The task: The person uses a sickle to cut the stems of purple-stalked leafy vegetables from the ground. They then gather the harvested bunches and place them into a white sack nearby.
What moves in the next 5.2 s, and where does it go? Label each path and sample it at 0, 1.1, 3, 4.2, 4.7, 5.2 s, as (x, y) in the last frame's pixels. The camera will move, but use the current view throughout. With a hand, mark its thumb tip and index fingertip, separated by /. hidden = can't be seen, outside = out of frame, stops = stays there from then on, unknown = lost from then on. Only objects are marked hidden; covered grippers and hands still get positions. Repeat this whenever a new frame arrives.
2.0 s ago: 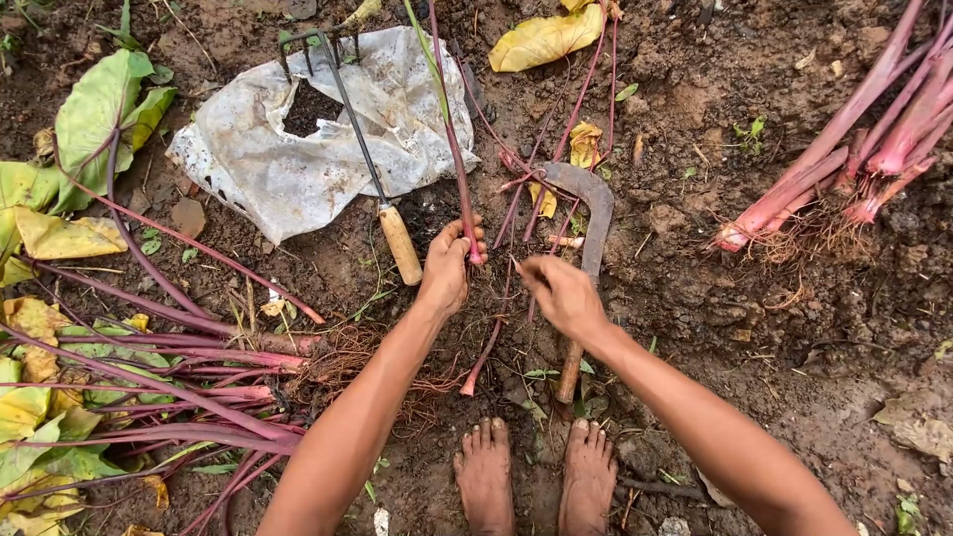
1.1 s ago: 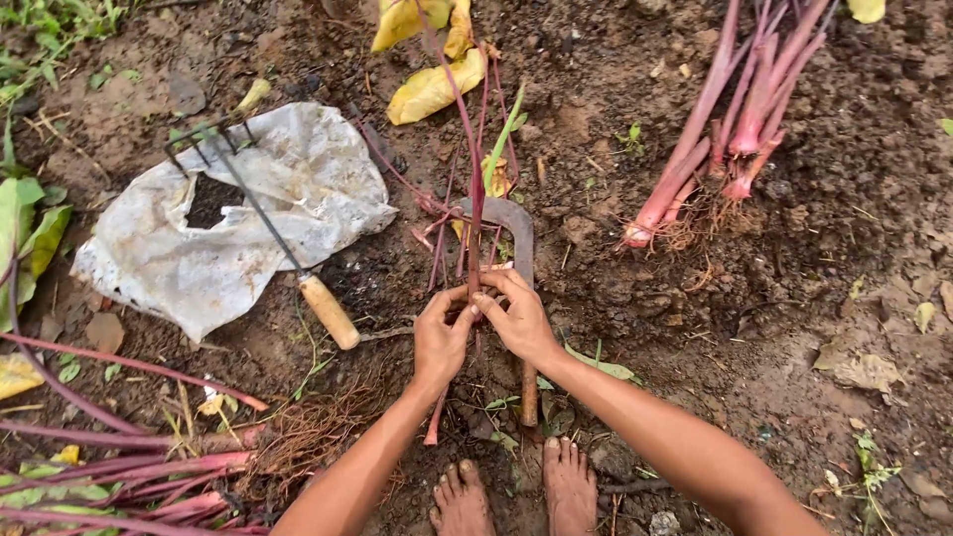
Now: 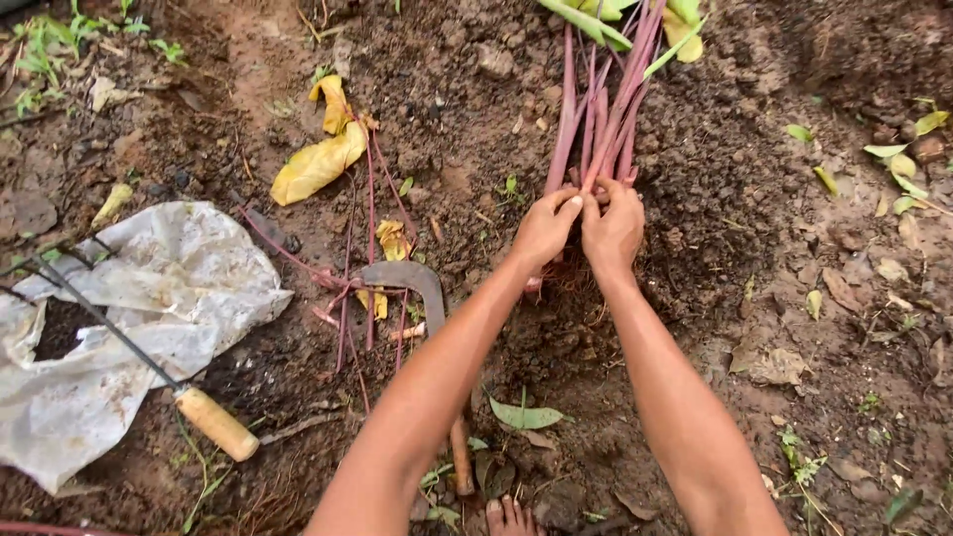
purple taro stalk with green shoot: (622, 97) hidden hidden (580, 152) stops
purple taro plant with roots and leaves: hidden hidden (79, 218) (341, 297) (314, 262) (328, 301)
left hand: (580, 194)/(577, 188) outside outside/(56, 391) (353, 382)/(366, 379) (322, 338)/(308, 316) (349, 363)/(343, 349)
right hand: (585, 195)/(599, 179) outside (165, 292)/(189, 273) (362, 323)/(355, 320) (317, 301)/(329, 277) (339, 339)/(349, 327)

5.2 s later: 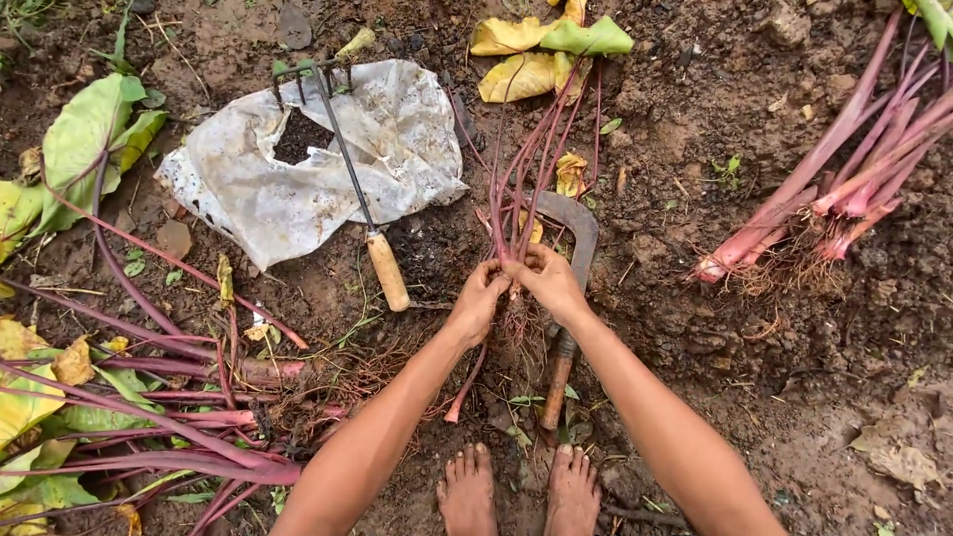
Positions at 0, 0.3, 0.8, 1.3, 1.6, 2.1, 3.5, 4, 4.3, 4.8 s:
sickle with wooden handle: (578, 283) (578, 283) (578, 283) (578, 283) (578, 283) (578, 281) (558, 315) (539, 300) (553, 293) (551, 314)
purple taro plant with roots and leaves: (514, 216) (508, 214) (493, 205) (488, 199) (496, 208) (487, 217) (515, 224) (512, 228) (521, 233) (521, 243)
left hand: (510, 279)/(501, 264) (509, 282)/(483, 237) (498, 257)/(479, 233) (487, 225)/(490, 226) (510, 245)/(488, 223) (489, 263)/(488, 265) (512, 281)/(502, 288) (511, 285)/(505, 282) (494, 239)/(502, 244) (538, 280)/(534, 286)
right hand: (515, 255)/(519, 247) (510, 262)/(515, 251) (524, 260)/(519, 250) (527, 250)/(511, 256) (538, 235)/(531, 238) (570, 298)/(587, 294) (551, 309)/(561, 323) (544, 300)/(545, 301) (564, 292)/(557, 302) (549, 311)/(551, 308)

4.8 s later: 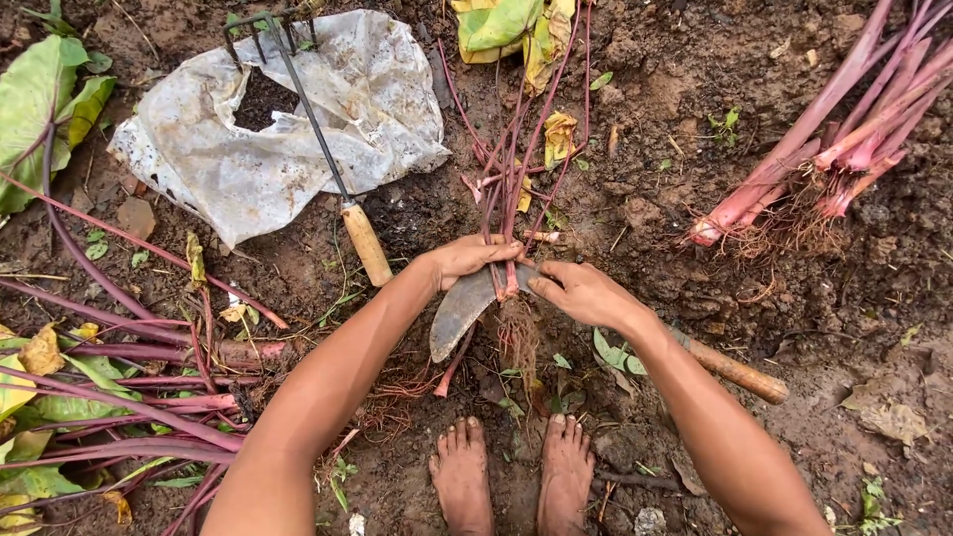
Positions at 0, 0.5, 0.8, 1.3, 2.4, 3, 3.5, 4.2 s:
sickle with wooden handle: (533, 281) (526, 276) (533, 271) (550, 261) (589, 244) (562, 256) stops
purple taro plant with roots and leaves: (503, 208) (492, 195) (484, 188) (469, 180) (448, 177) (481, 183) (423, 158) (378, 100)
thin purple taro stalk with yellow leaf: hidden hidden hidden hidden hidden hidden (575, 167) (513, 194)
left hand: (522, 247)/(518, 253) (512, 228)/(510, 251) (503, 216)/(502, 239) (485, 209)/(489, 239) (459, 205)/(469, 221) (511, 229)/(513, 237) (450, 212)/(422, 166) (411, 144)/(382, 95)
right hand: (532, 279)/(536, 275) (524, 284)/(533, 282) (531, 280)/(541, 282) (550, 266)/(557, 273) (585, 233)/(585, 233) (501, 270)/(502, 256) (573, 225)/(560, 218) (528, 224)/(526, 207)

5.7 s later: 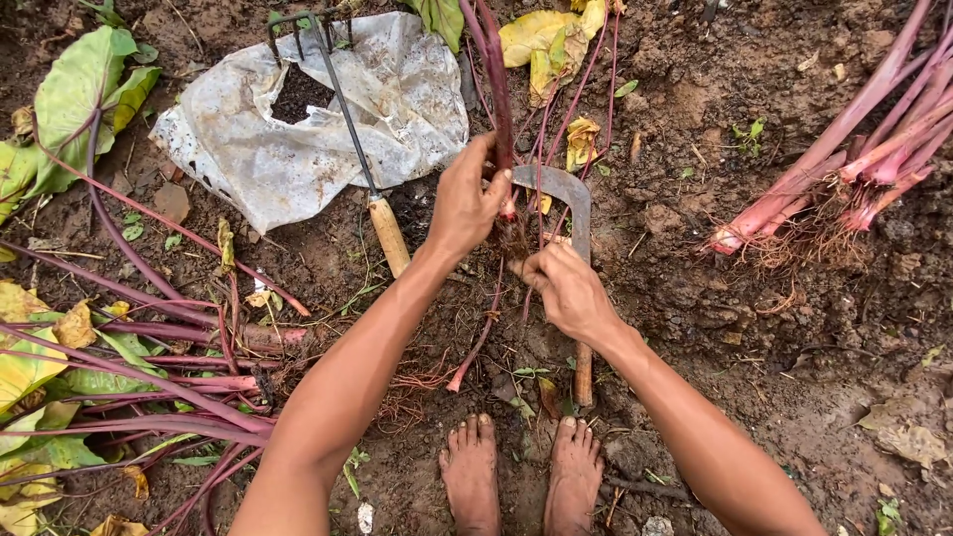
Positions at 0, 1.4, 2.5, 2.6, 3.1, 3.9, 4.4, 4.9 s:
purple taro plant with roots and leaves: (500, 112) (521, 131) (476, 141) (473, 137) (462, 136) (472, 129) (442, 106) (483, 129)
left hand: (503, 171)/(505, 143) (523, 201)/(518, 179) (504, 198)/(485, 176) (506, 196)/(486, 174) (497, 186)/(483, 179) (517, 191)/(507, 161) (488, 162)/(470, 134) (514, 193)/(501, 168)
right hand: (537, 275)/(531, 277) (544, 238)/(542, 234) (531, 251)/(530, 249) (530, 260)/(530, 260) (543, 245)/(541, 236) (557, 239)/(543, 244) (546, 264)/(532, 256) (533, 245)/(527, 237)

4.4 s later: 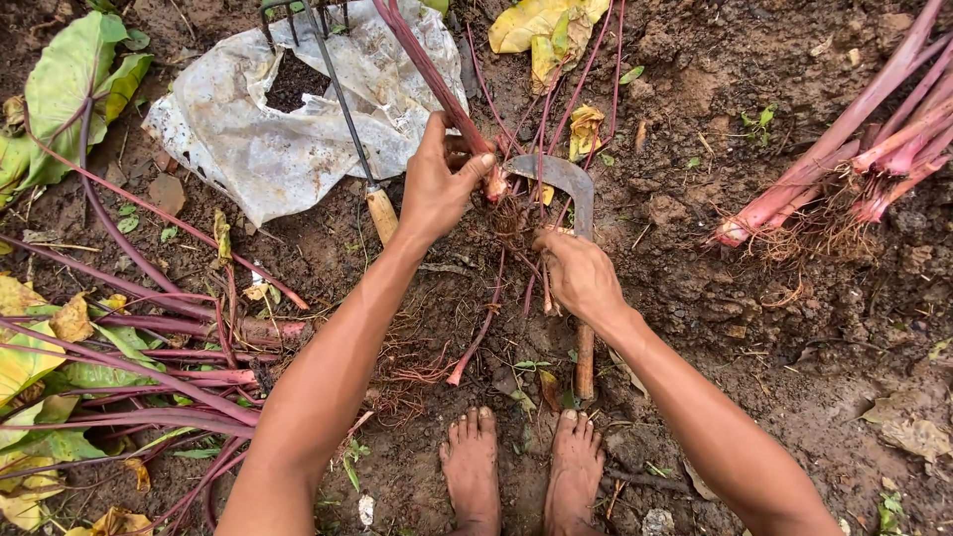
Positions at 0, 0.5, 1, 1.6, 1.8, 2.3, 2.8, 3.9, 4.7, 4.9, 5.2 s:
purple taro plant with roots and leaves: (442, 94) (485, 118) (497, 115) (505, 123) (516, 130) (489, 108) (482, 101) (486, 73) (506, 101) (543, 126) (542, 133)
left hand: (490, 153)/(471, 123) (516, 185)/(503, 159) (513, 178)/(506, 152) (503, 200)/(500, 169) (515, 204)/(510, 170) (496, 169)/(486, 135) (497, 158)/(481, 126) (511, 116)/(490, 59) (519, 164)/(540, 100) (546, 194)/(574, 137) (556, 219)/(560, 193)
right hand: (549, 257)/(535, 249) (536, 238)/(530, 230) (545, 267)/(538, 265) (547, 260)/(541, 250) (526, 262)/(521, 247) (552, 276)/(547, 269) (525, 250)/(540, 226) (534, 230)/(525, 227) (576, 229)/(563, 205) (575, 228)/(556, 209) (550, 245)/(560, 214)

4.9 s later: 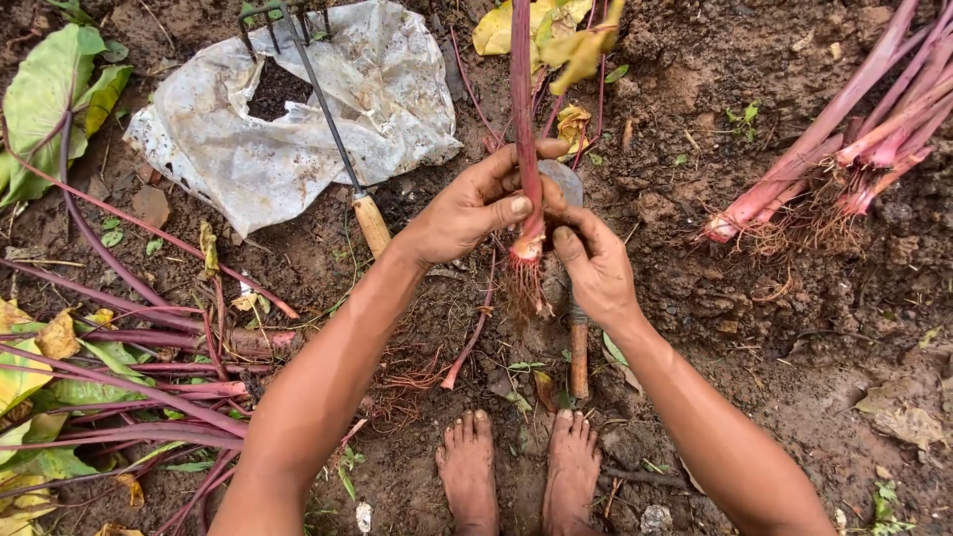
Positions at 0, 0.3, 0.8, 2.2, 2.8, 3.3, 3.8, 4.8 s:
purple taro plant with roots and leaves: (524, 131) (525, 137) (499, 170) (466, 142) (458, 144) (470, 158) (493, 217) (496, 219)
left hand: (529, 199)/(556, 141) (542, 223)/(546, 196) (512, 250)/(514, 253) (501, 226)/(502, 222) (477, 200)/(486, 186) (495, 229)/(503, 213) (493, 286)/(494, 268) (502, 238)/(507, 245)
right hand: (561, 231)/(542, 212) (537, 248)/(547, 217) (522, 266)/(531, 236) (516, 252)/(516, 249) (532, 277)/(527, 273) (511, 242)/(512, 240) (528, 219)/(520, 210) (549, 218)/(554, 215)

